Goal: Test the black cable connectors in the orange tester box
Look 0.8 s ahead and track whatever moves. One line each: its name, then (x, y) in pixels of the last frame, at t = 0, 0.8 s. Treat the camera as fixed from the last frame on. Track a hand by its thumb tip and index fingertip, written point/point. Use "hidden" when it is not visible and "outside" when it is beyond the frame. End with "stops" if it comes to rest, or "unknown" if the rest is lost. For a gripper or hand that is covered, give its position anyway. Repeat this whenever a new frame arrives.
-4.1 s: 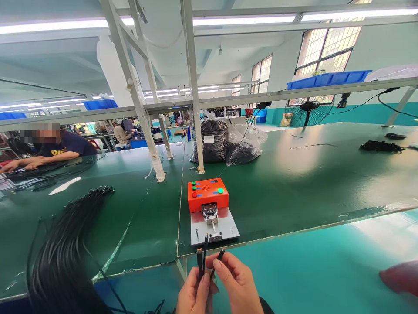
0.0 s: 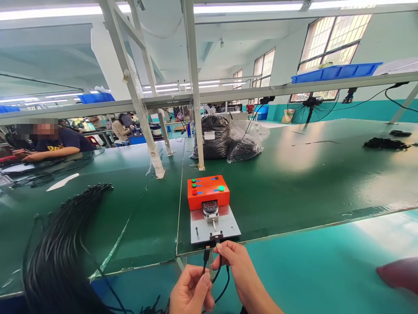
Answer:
right hand: (216, 240)/(214, 252) (213, 261)/(209, 260)

